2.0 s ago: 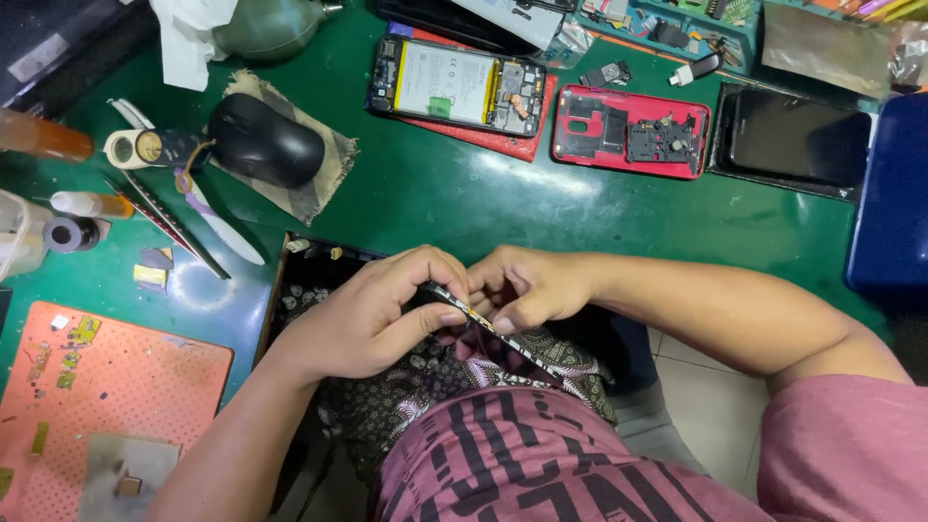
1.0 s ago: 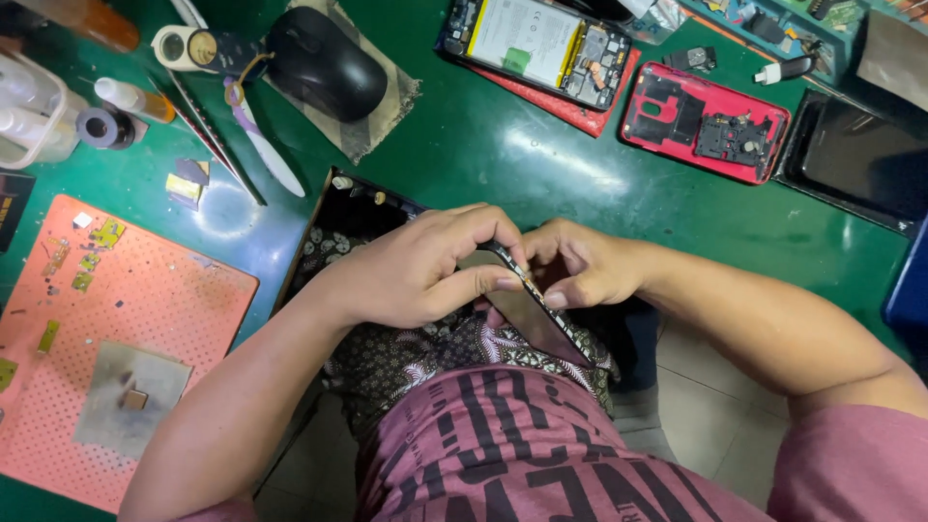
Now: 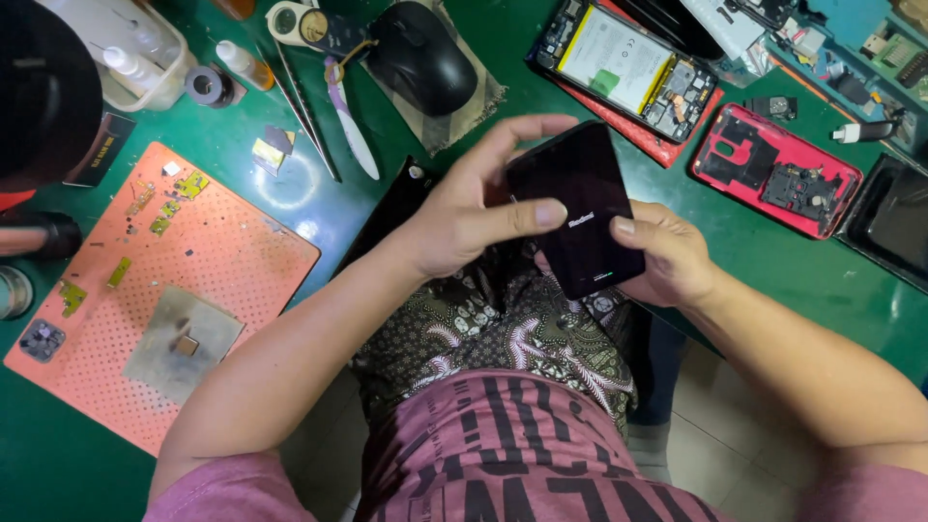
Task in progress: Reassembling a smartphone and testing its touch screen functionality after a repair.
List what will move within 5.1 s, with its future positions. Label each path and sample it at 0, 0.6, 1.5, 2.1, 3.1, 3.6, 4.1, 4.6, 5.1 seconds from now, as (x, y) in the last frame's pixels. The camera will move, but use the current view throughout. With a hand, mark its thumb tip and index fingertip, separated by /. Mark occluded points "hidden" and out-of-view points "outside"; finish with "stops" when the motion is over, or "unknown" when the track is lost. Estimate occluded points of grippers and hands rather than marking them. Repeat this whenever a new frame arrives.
black Redmi smartphone: (577, 212) (573, 229) (575, 135) (562, 93) (555, 88) (556, 93) (561, 103) (566, 100) (558, 101)
left hand: (557, 214)/(570, 128) (598, 275)/(615, 231) (569, 151)/(590, 120) (498, 50)/(626, 82) (492, 55)/(604, 76) (497, 52)/(603, 75) (502, 64)/(606, 85) (501, 68)/(614, 95) (565, 110)/(601, 107)
right hand: (617, 228)/(563, 208) (607, 250)/(574, 251) (612, 211)/(602, 205) (587, 188)/(587, 176) (608, 188)/(604, 169) (607, 190)/(600, 171) (607, 191)/(599, 179) (608, 184)/(605, 174) (601, 206)/(609, 159)

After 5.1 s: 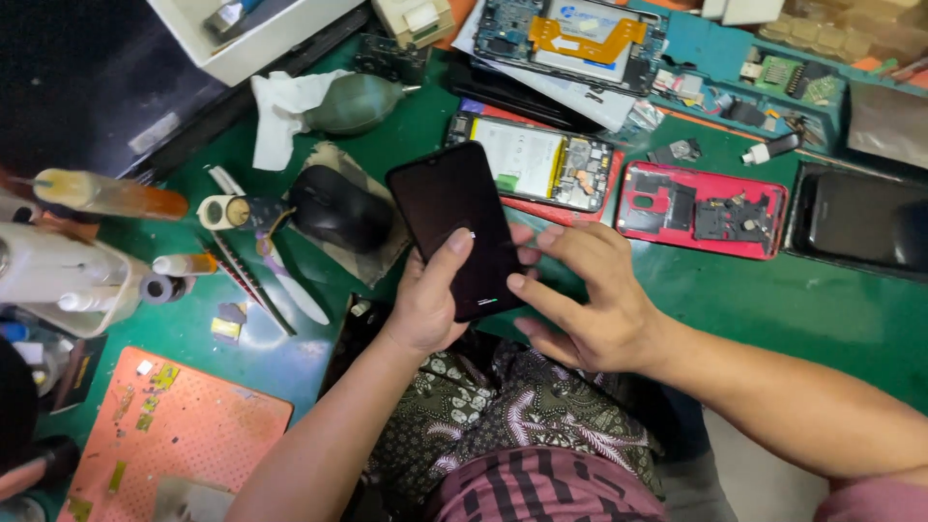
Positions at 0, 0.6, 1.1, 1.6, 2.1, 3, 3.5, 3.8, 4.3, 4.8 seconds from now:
right hand: (521, 321)/(511, 282) (508, 313)/(496, 271) (521, 335)/(511, 308) (500, 317)/(491, 281) (507, 319)/(500, 275) (505, 315)/(499, 265) (509, 306)/(501, 263) (501, 310)/(496, 266) (510, 315)/(512, 272) (502, 318)/(496, 274)

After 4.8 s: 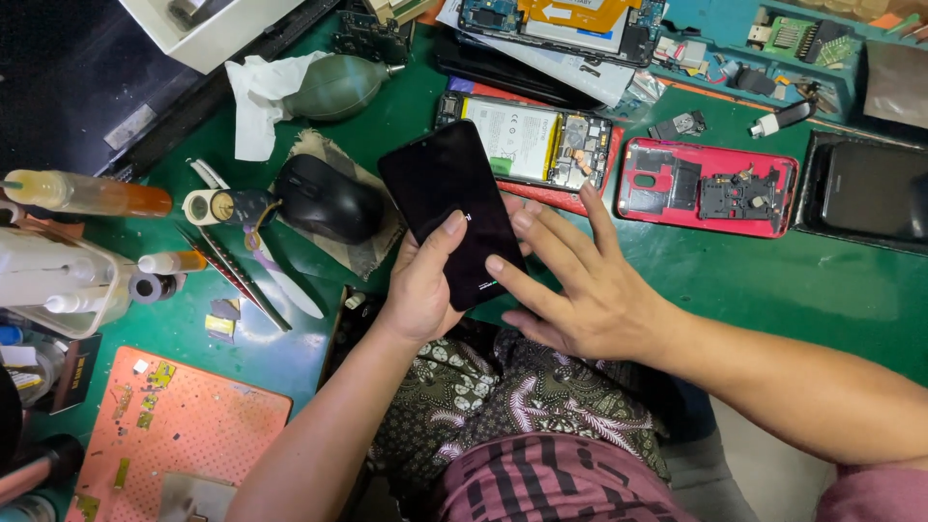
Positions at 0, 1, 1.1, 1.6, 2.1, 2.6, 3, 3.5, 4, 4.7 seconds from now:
black Redmi smartphone: (454, 215) (456, 216) (455, 217) (449, 208) (452, 211) (452, 211) (452, 210) (435, 209) (459, 219) (458, 219)
left hand: (461, 216)/(506, 202) (459, 220)/(478, 194) (462, 219)/(508, 204) (457, 216)/(487, 196) (460, 217)/(483, 191) (460, 217)/(485, 193) (464, 219)/(487, 192) (440, 214)/(478, 194) (469, 227)/(513, 215) (470, 226)/(515, 214)
right hand: (502, 309)/(493, 266) (502, 309)/(489, 267) (505, 310)/(497, 270) (697, 498)/(618, 464) (709, 421)/(635, 405) (707, 414)/(637, 402) (711, 468)/(643, 454) (570, 262)/(571, 266) (532, 273)/(539, 266) (530, 274)/(539, 267)

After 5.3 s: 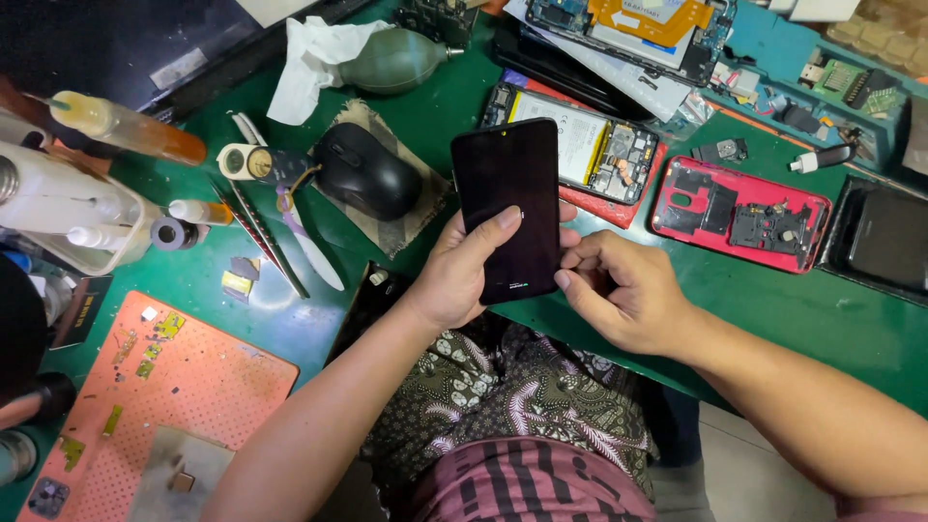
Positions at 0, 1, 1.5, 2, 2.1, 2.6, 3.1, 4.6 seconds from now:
left hand: (521, 214)/(549, 200) (518, 210)/(549, 194) (531, 230)/(551, 203) (529, 243)/(548, 205) (524, 245)/(546, 203) (521, 249)/(545, 202) (523, 248)/(544, 202) (527, 240)/(544, 206)

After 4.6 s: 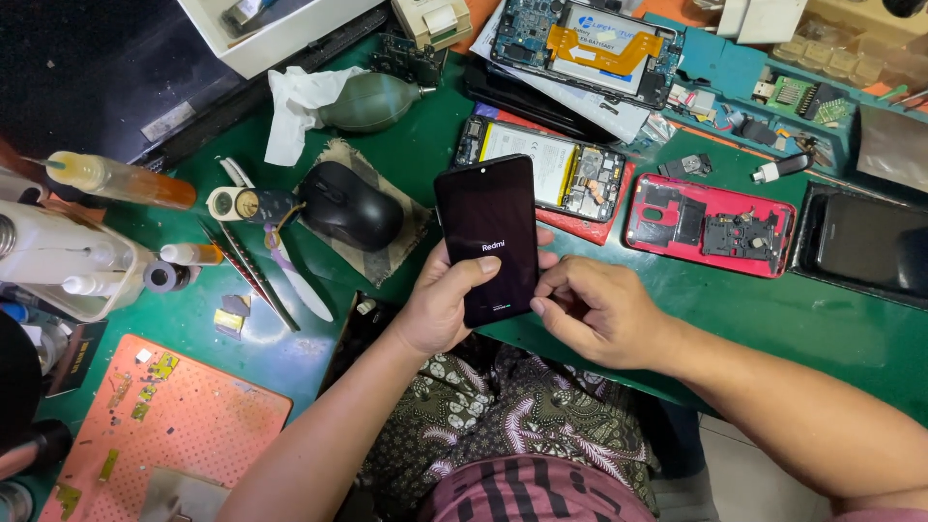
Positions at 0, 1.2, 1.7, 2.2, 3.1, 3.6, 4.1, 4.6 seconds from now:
left hand: (504, 262)/(518, 229) (505, 265)/(520, 226) (499, 255)/(521, 225) (485, 247)/(521, 220) (499, 287)/(523, 226) (502, 253)/(525, 230) (486, 243)/(514, 219) (484, 234)/(513, 214)

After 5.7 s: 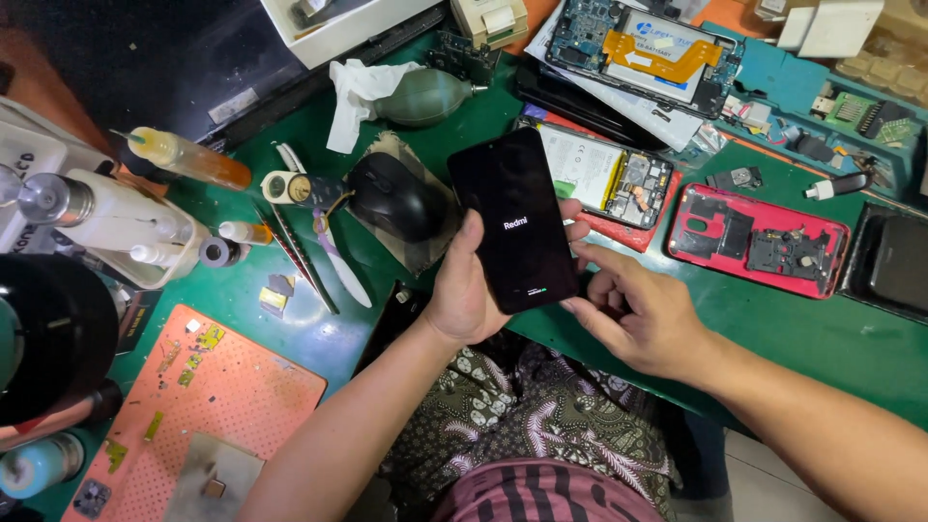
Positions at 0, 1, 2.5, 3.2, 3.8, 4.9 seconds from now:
left hand: (473, 211)/(552, 192) (513, 240)/(559, 209) (519, 243)/(561, 209) (523, 226)/(560, 214) stops

